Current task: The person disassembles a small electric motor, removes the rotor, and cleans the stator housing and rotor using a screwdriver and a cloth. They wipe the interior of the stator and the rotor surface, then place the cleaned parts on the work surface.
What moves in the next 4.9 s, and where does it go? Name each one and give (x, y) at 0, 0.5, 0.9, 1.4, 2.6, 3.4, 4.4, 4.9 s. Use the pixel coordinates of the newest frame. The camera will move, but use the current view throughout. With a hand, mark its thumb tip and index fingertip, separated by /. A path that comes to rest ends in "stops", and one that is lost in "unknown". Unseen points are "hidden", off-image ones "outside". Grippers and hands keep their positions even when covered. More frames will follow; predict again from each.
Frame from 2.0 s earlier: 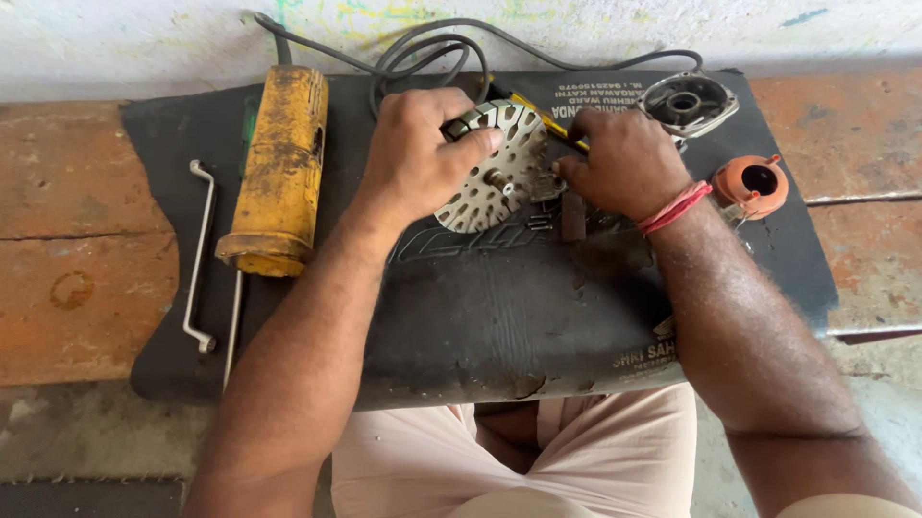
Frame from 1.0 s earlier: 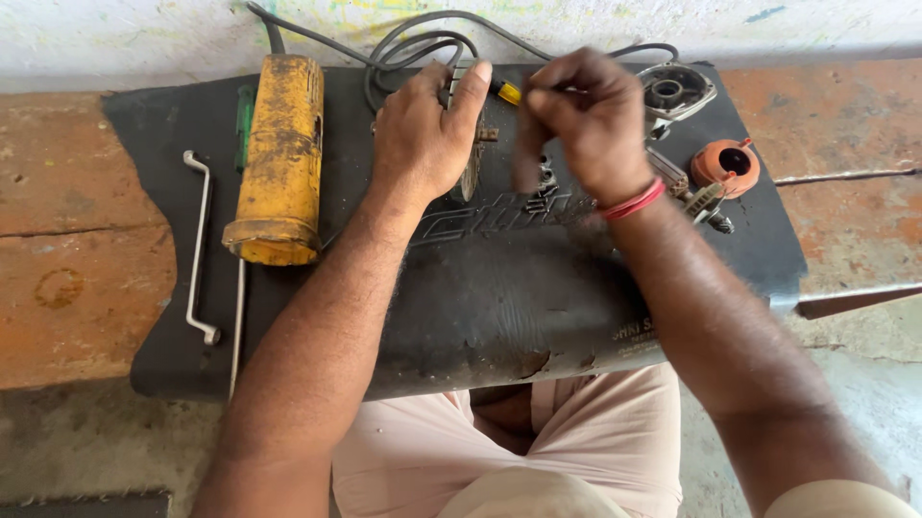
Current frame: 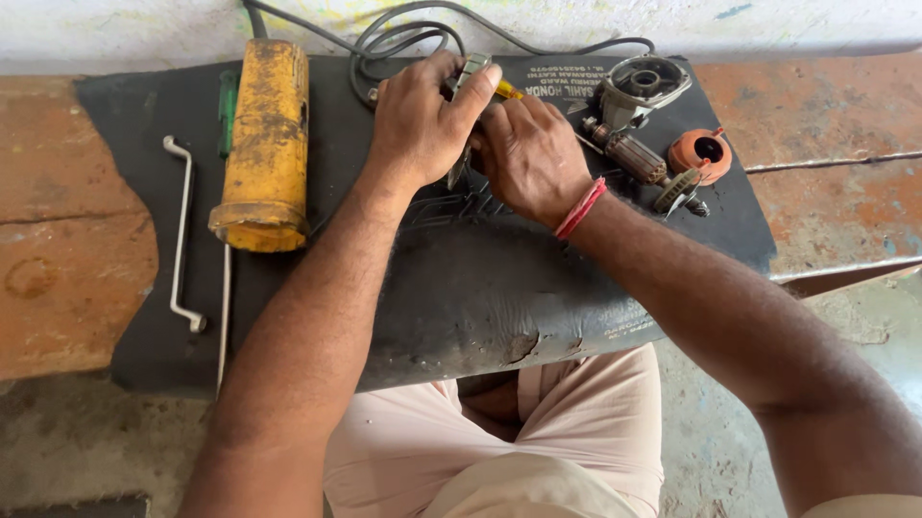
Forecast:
slotted metal rotor disc with shaft: (467, 124) (473, 126) (466, 131) (472, 130) (479, 123) (490, 95) stops
strip of sandpaper: (494, 133) (490, 141) (488, 147) hidden (485, 172) (481, 149) stops
left hand: (491, 78)/(463, 75) (489, 83)/(476, 87) (488, 82)/(477, 91) (493, 81)/(472, 79) (503, 93)/(481, 68) (408, 20)/(391, 5) (473, 75)/(449, 54) (473, 92)/(438, 78)
right hand: (478, 140)/(495, 130) (478, 139)/(493, 136) (482, 109)/(483, 156) (481, 150)/(498, 146) (480, 150)/(483, 166) (498, 106)/(493, 142) (495, 125)/(485, 124) (503, 127)/(486, 125)

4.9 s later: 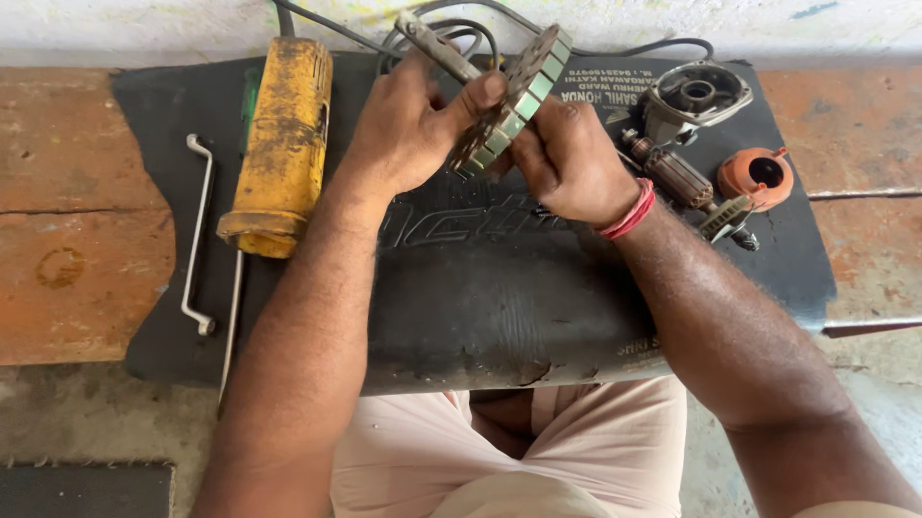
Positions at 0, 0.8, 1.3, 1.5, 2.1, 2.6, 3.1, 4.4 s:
slotted metal rotor disc with shaft: (511, 104) (491, 127) (486, 139) (490, 124) (484, 127) (497, 111) stops
strip of sandpaper: (501, 164) (491, 198) (484, 211) (482, 206) (477, 190) (484, 172) (486, 166) hidden
left hand: (491, 99)/(459, 76) (497, 102)/(512, 56) (488, 114)/(484, 33) (485, 105)/(452, 50) (487, 87)/(471, 27) (492, 88)/(469, 37) (487, 88)/(469, 43) (483, 88)/(467, 129)
right hand: (523, 137)/(504, 134) (508, 155)/(490, 168) (509, 170)/(480, 159) (513, 156)/(489, 138) (495, 162)/(482, 164) (503, 138)/(497, 147) (500, 134)/(489, 138) (502, 131)/(499, 126)

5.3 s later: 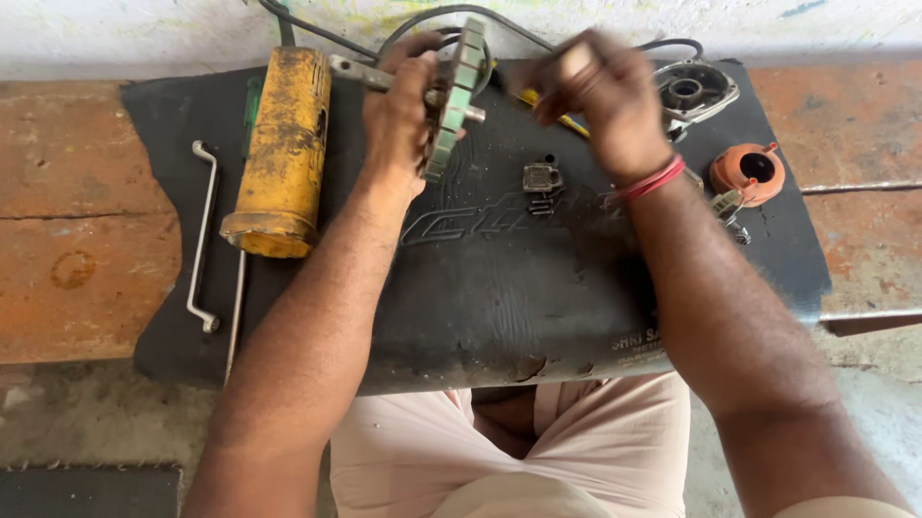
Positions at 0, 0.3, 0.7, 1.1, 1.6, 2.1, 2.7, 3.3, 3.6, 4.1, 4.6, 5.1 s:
slotted metal rotor disc with shaft: (452, 101) (440, 94) (448, 98) (463, 102) (471, 108) (485, 117) (488, 147) (461, 159) (481, 118) (490, 118) (502, 113) (480, 122)
strip of sandpaper: (545, 83) (570, 61) (558, 79) (544, 132) (518, 124) (501, 167) (481, 209) (462, 219) (470, 206) (482, 186) (494, 165) (495, 165)
left hand: (429, 65)/(437, 42) (412, 61)/(416, 25) (418, 64)/(427, 17) (436, 62)/(452, 41) (440, 73)/(454, 43) (450, 78)/(464, 47) (466, 95)/(492, 54) (461, 101)/(490, 80) (471, 43)/(484, 95) (480, 58)/(475, 106) (494, 87)/(495, 91) (481, 88)/(473, 70)
right hand: (565, 58)/(550, 70) (601, 78)/(578, 46) (569, 81)/(548, 67) (551, 113)/(547, 98) (529, 137)/(494, 114) (497, 143)/(491, 121) (503, 150)/(493, 177) (482, 176)/(465, 175) (497, 145)/(495, 122) (493, 144)/(494, 130) (504, 139)/(499, 131) (495, 135)/(494, 149)

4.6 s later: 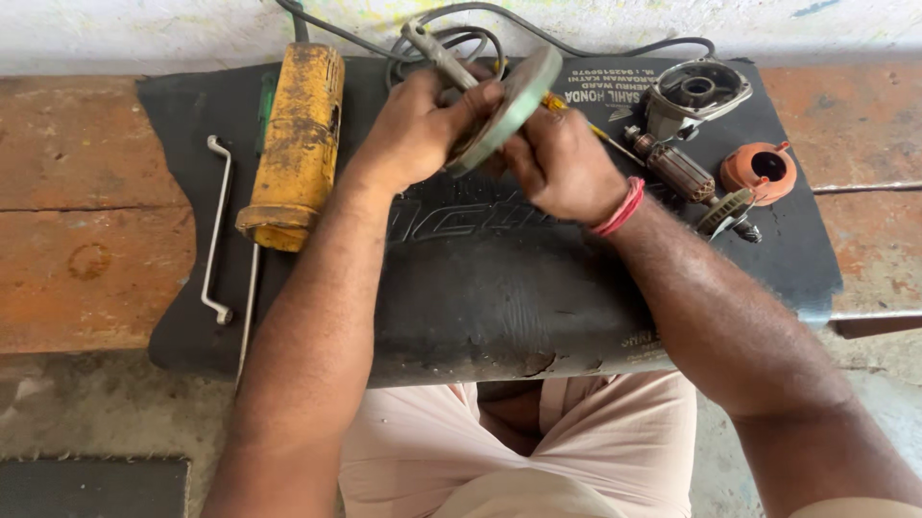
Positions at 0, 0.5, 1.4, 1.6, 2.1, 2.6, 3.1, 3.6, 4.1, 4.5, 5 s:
slotted metal rotor disc with shaft: (504, 111) (482, 120) (506, 121) (506, 121) (506, 121) (506, 121) (506, 121) (498, 111) (485, 121) (431, 115) (431, 113)
strip of sandpaper: (494, 164) (495, 164) (566, 74) (544, 115) (516, 80) (521, 76) (512, 81) (547, 95) (516, 113) (464, 190) (460, 146)
left hand: (495, 86)/(495, 91) (481, 88)/(473, 70) (481, 68)/outside (523, 99)/(512, 45) (498, 79)/(489, 52) (518, 88)/(501, 35) (508, 78)/(474, 86) (497, 89)/(481, 43) (473, 28)/(449, 72) (436, 38)/(437, 56) (445, 55)/(445, 49)
right hand: (504, 138)/(499, 130) (495, 134)/(493, 149) (566, 53)/(543, 68) (547, 93)/(537, 81) (511, 122)/(536, 66) (527, 113)/(535, 78) (520, 129)/(539, 118) (555, 95)/(543, 79) (522, 143)/(499, 92) (439, 206)/(458, 134) (414, 194)/(478, 115)

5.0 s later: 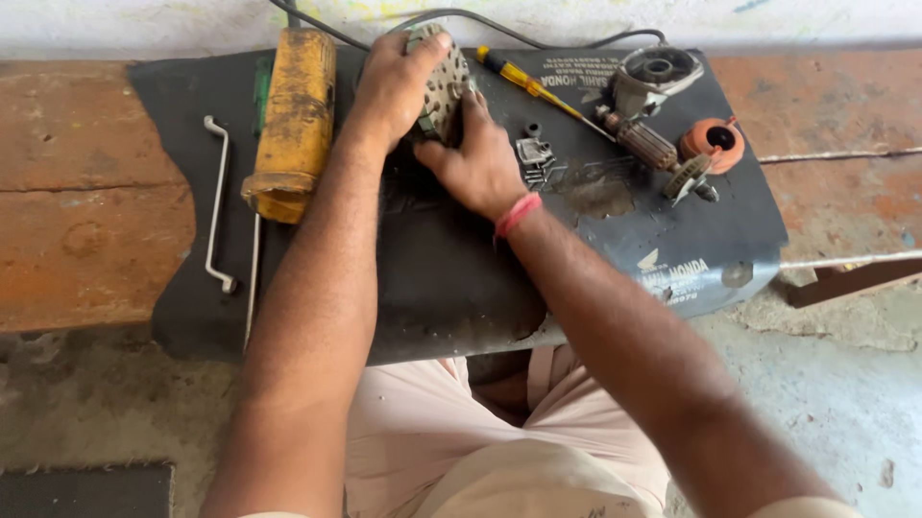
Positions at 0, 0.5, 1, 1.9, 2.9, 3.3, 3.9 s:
strip of sandpaper: (457, 127) (464, 112) (465, 114) (458, 112) (463, 117) (464, 118) (469, 111)
left hand: (444, 46)/(439, 46) (446, 44)/(432, 36) (442, 50)/(435, 41) (437, 62)/(446, 56) (438, 63)/(433, 55) (439, 66)/(441, 58) (435, 60)/(426, 54)
right hand: (417, 167)/(470, 101) (399, 193)/(463, 105) (405, 194)/(469, 108) (412, 202)/(469, 123) (401, 198)/(470, 102) (408, 198)/(471, 105) (404, 199)/(470, 96)

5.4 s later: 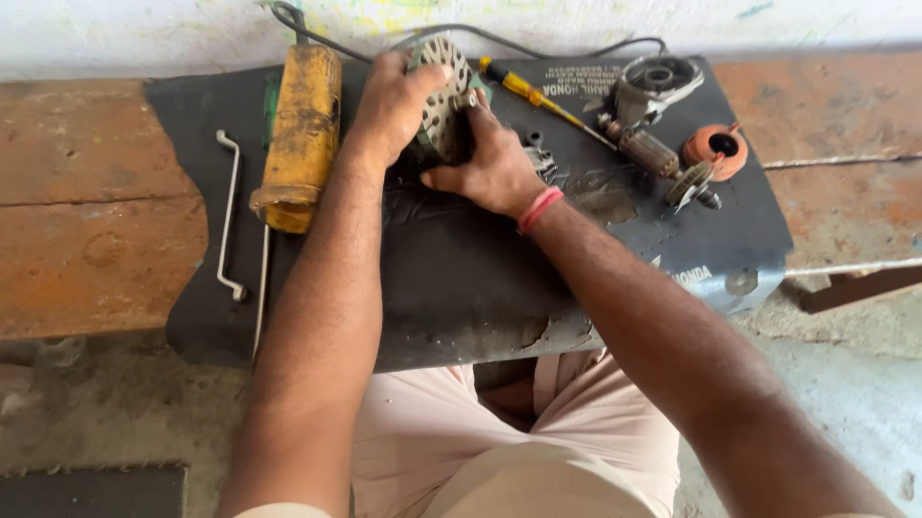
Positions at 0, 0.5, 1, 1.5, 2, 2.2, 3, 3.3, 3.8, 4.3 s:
slotted metal rotor disc with shaft: (444, 98) (442, 120) (443, 103) (435, 101) (452, 104) (448, 105) (446, 106) (445, 98) (451, 108) (450, 106)
strip of sandpaper: (473, 101) (507, 105) (513, 108) (457, 137) (461, 137) (471, 123) (464, 129) (462, 132) (495, 176) (495, 176)
yellow-handled screwdriver: (532, 95) (532, 95) (532, 95) (532, 95) (532, 95) (532, 95) (532, 95) (532, 95) (529, 92) (584, 2)
left hand: (441, 65)/(435, 54) (435, 71)/(419, 95) (420, 56)/(404, 98) (421, 55)/(428, 71) (434, 50)/(425, 57) (432, 49)/(429, 66) (428, 48)/(414, 52) (430, 52)/(429, 75) (434, 56)/(426, 81) (432, 55)/(420, 90)
right hand: (429, 182)/(474, 97) (528, 123)/(517, 94) (522, 127)/(529, 123) (460, 185)/(466, 110) (428, 216)/(468, 114) (427, 191)/(484, 93) (418, 195)/(484, 89) (425, 206)/(480, 106) (552, 107)/(558, 106) (545, 33)/(546, 24)

